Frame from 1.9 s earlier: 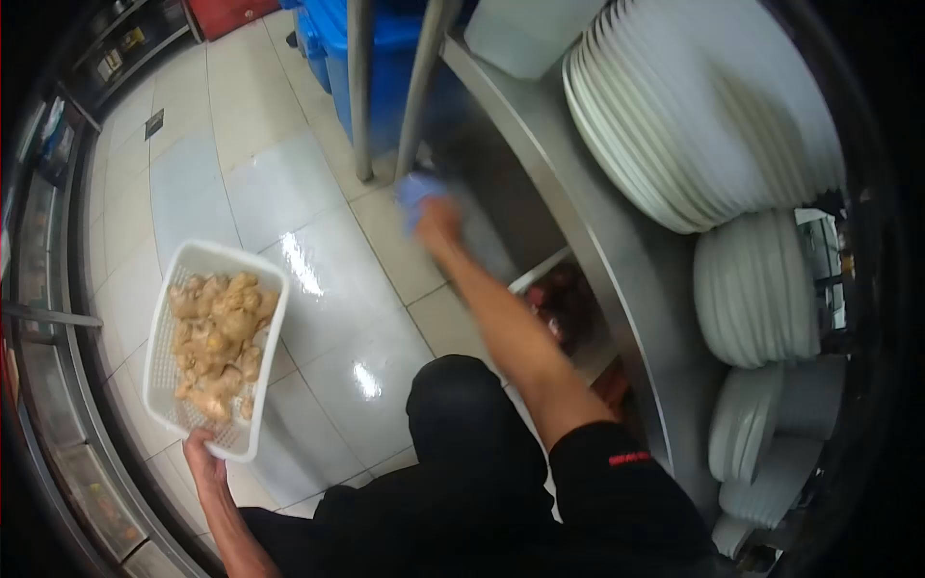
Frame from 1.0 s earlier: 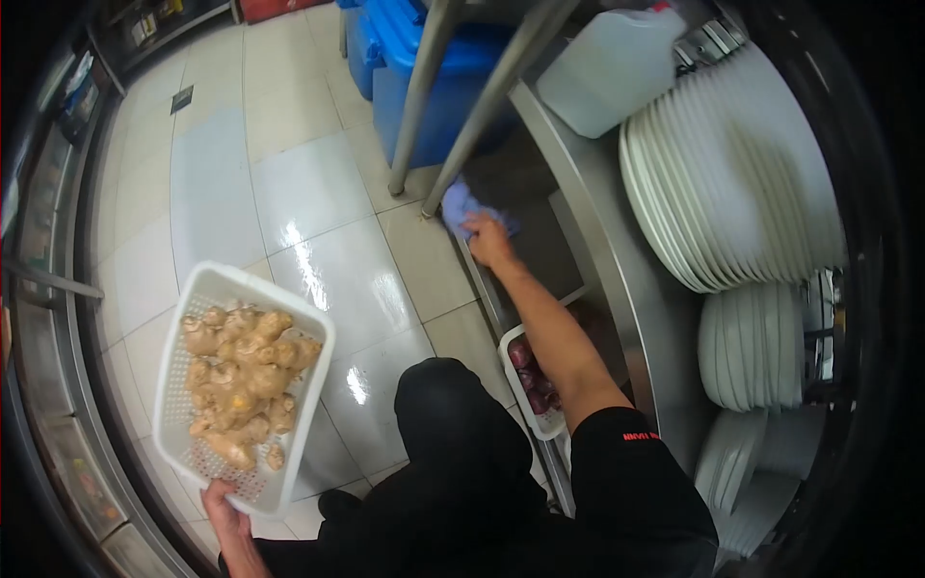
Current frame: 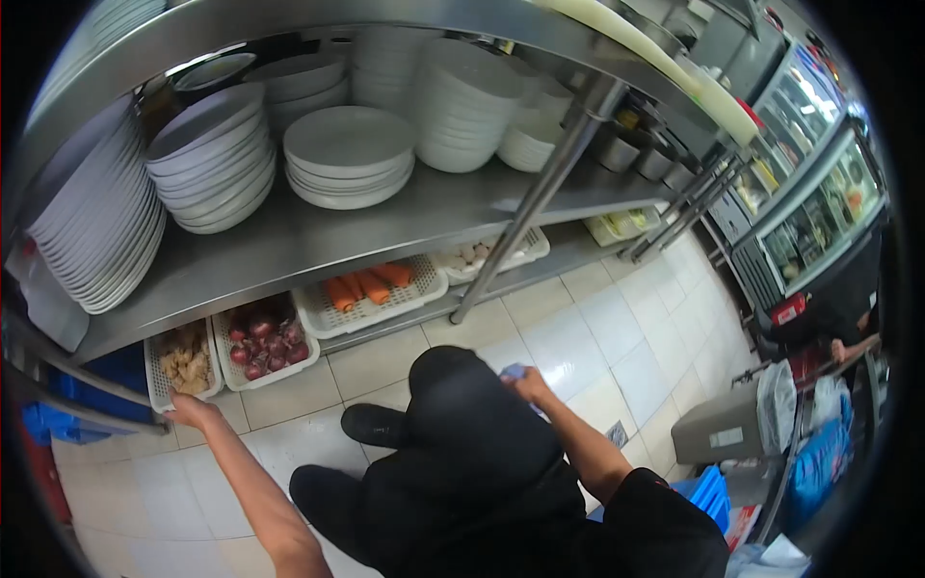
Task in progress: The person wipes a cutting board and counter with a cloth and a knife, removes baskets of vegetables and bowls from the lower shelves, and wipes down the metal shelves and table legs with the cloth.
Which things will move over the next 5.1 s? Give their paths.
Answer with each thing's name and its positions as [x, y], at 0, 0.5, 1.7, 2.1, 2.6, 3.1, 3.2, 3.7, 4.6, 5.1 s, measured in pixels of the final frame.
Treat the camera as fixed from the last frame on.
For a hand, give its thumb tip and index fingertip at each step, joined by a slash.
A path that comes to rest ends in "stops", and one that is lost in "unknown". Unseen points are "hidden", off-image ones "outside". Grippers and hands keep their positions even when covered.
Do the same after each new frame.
blue cleaning cloth: [515, 376] [460, 232] [486, 253] [467, 325] [570, 259] [601, 274] [603, 294] [508, 375] [556, 317] [712, 353]
right hand: [538, 389]/[543, 388] [464, 256]/[472, 225] [475, 253]/[500, 236] [474, 329]/[485, 314] [541, 274]/[543, 263] [585, 278]/[584, 269] [588, 290]/[588, 282] [520, 380]/[514, 366] [581, 301]/[544, 279] [722, 337]/[714, 330]

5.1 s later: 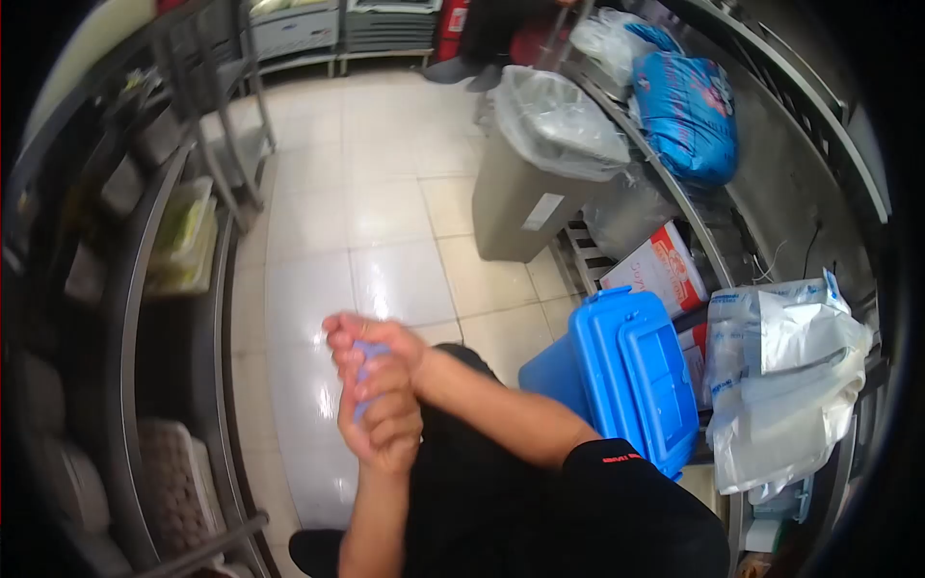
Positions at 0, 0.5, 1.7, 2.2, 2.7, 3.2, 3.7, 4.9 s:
blue cleaning cloth: [364, 373] hidden [388, 227] [307, 316] [211, 352] [93, 352] [110, 461] [183, 372]
stack of white square plates: [75, 483] [75, 483] [75, 483] [75, 483] [75, 483] [75, 483] [60, 450] [64, 421]
left hand: [351, 351]/[368, 358] [582, 115]/[573, 118] [354, 236]/[348, 240] [268, 316]/[276, 321] [207, 356]/[191, 352] [96, 520]/[111, 533] [61, 474]/[79, 480] [173, 373]/[167, 374]
right hand: [351, 306]/[330, 315] [580, 69]/[571, 78] [378, 210]/[380, 205] [326, 279]/[337, 265] [206, 340]/[205, 342] [88, 388]/[76, 362] [122, 473]/[106, 461] [198, 366]/[183, 357]

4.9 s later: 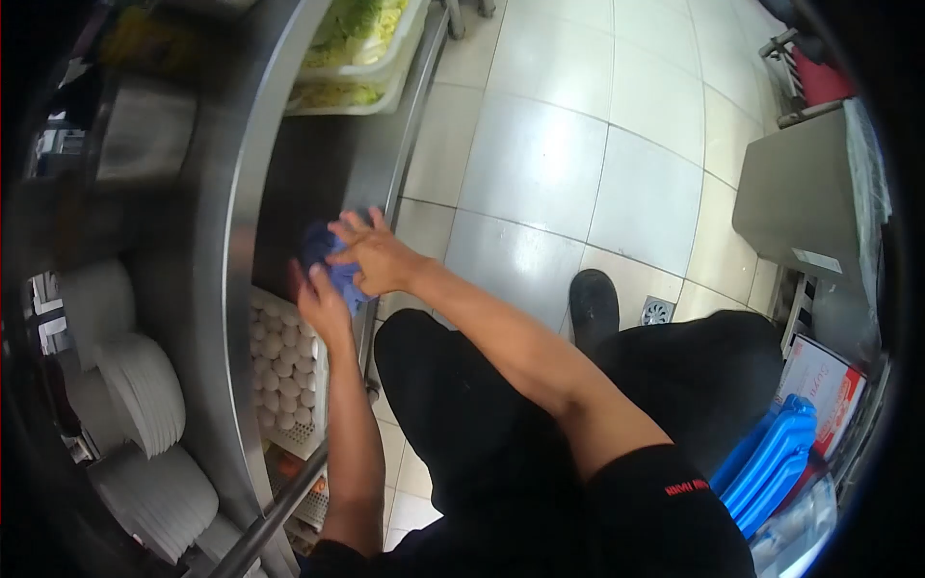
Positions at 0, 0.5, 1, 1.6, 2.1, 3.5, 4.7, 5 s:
blue cleaning cloth: [332, 263] [321, 271] [341, 191] [387, 166] [501, 40] [379, 28] [434, 10] [471, 100]
stacked white baskets of lettuce: [351, 51] [351, 51] [351, 51] [351, 51] [368, 36] [321, 147] [337, 141] [376, 61]
left hand: [315, 266]/[303, 255] [322, 252]/[298, 270] [347, 177]/[329, 164] [404, 168]/[402, 146] [321, 109]/[333, 112] [308, 215]/[306, 225] [301, 173]/[290, 185] [309, 110]/[294, 125]
right hand: [361, 261]/[337, 241] [606, 121]/[592, 109] [640, 155]/[638, 124] [605, 123]/[605, 109] [513, 13]/[506, 14] [377, 55]/[379, 57] [433, 40]/[425, 27] [474, 111]/[469, 108]

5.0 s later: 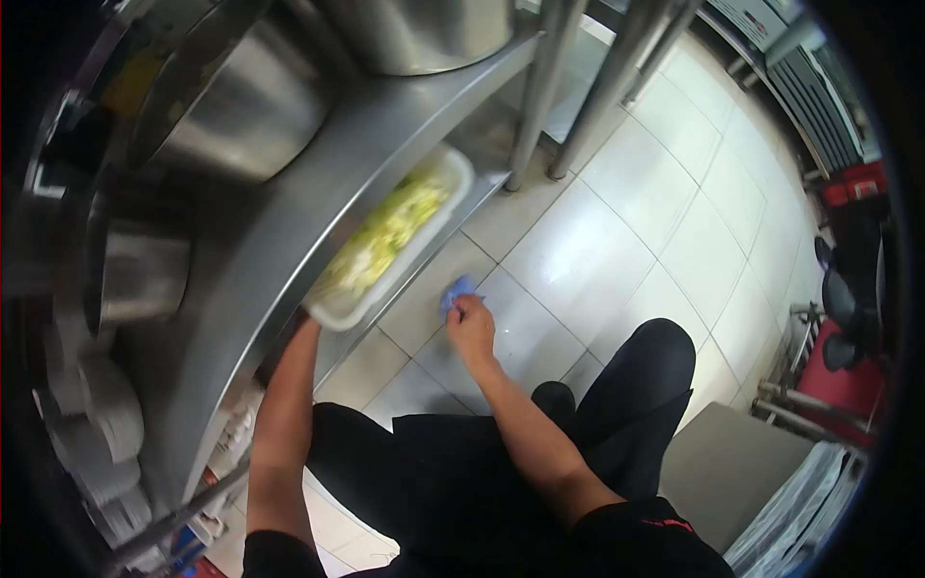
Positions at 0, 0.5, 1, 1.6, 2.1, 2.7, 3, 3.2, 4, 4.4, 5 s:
blue cleaning cloth: [458, 295] [353, 324] [274, 360] [280, 372] [312, 351] [365, 318] [337, 313] [335, 313] [502, 284] outside hidden
stacked white baskets of lettuce: [387, 236] [435, 196] stops
left hand: [314, 246]/[302, 238] [317, 300]/[297, 274] [333, 549]/[301, 515] [320, 569]/[318, 543] [327, 572]/[319, 547] [319, 544]/[295, 513] [306, 533]/[282, 500] [311, 562]/[283, 525] [137, 389]/[148, 369] [144, 374]/[154, 358] [161, 358]/[168, 347]
right hand: [454, 309]/[452, 301] [365, 351]/[348, 330] [294, 378]/[292, 364] [301, 371]/[291, 362] [275, 353]/[270, 347] [385, 326]/[373, 328] [335, 303]/[327, 277] [316, 313]/[318, 292] [507, 263]/[500, 244] [558, 12]/outside unknown

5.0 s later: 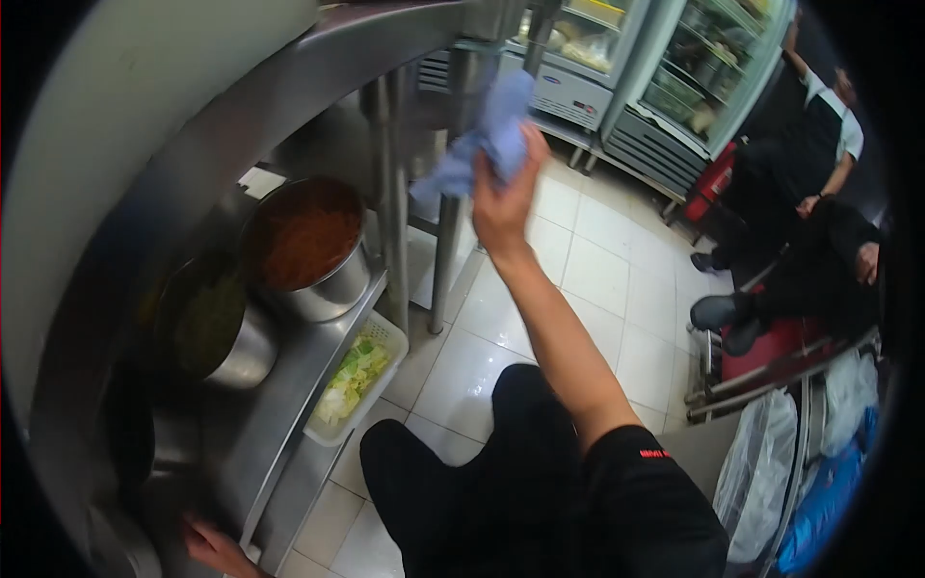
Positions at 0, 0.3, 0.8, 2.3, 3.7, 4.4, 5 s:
blue cleaning cloth: [484, 142] [455, 304] [481, 151] outside [395, 172] [406, 101] [482, 129]
steel pot of dark food: [425, 140] [425, 140] [447, 117] outside hidden hidden hidden
left hand: [187, 515]/[186, 508] [177, 522]/[186, 520] [234, 429]/[231, 436] [245, 416]/[242, 428] [238, 427]/[227, 431] stops
right hand: [476, 172]/[514, 144] [461, 294]/[470, 278] [464, 141]/[467, 114] outside [407, 185]/[386, 178] [406, 99]/[408, 92] [477, 143]/[476, 129]

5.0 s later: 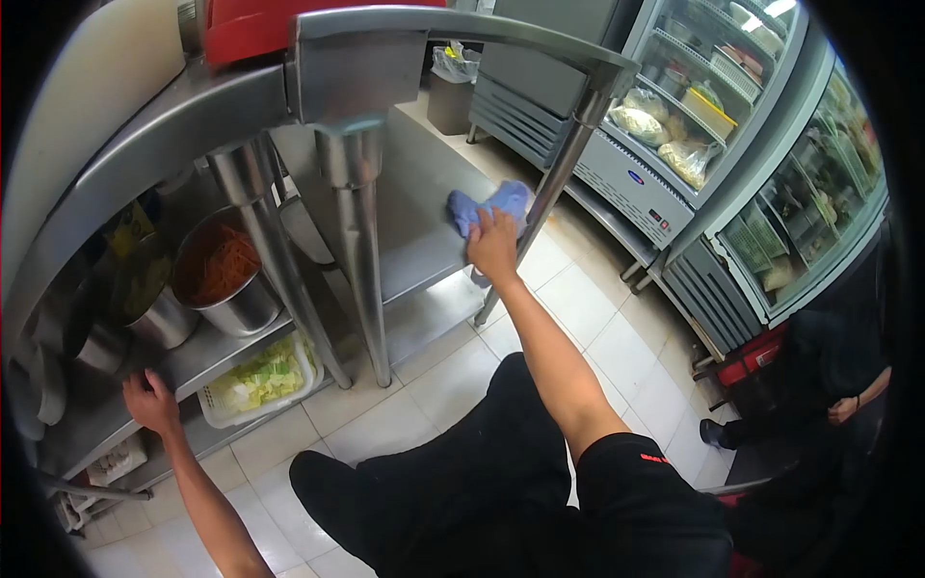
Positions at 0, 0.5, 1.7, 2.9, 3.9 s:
blue cleaning cloth: [487, 208] [395, 269] [423, 311] [394, 266] [553, 233]
right hand: [474, 222]/[482, 206] [400, 297]/[395, 282] [420, 330]/[425, 314] [374, 262]/[355, 241] [567, 204]/[571, 198]

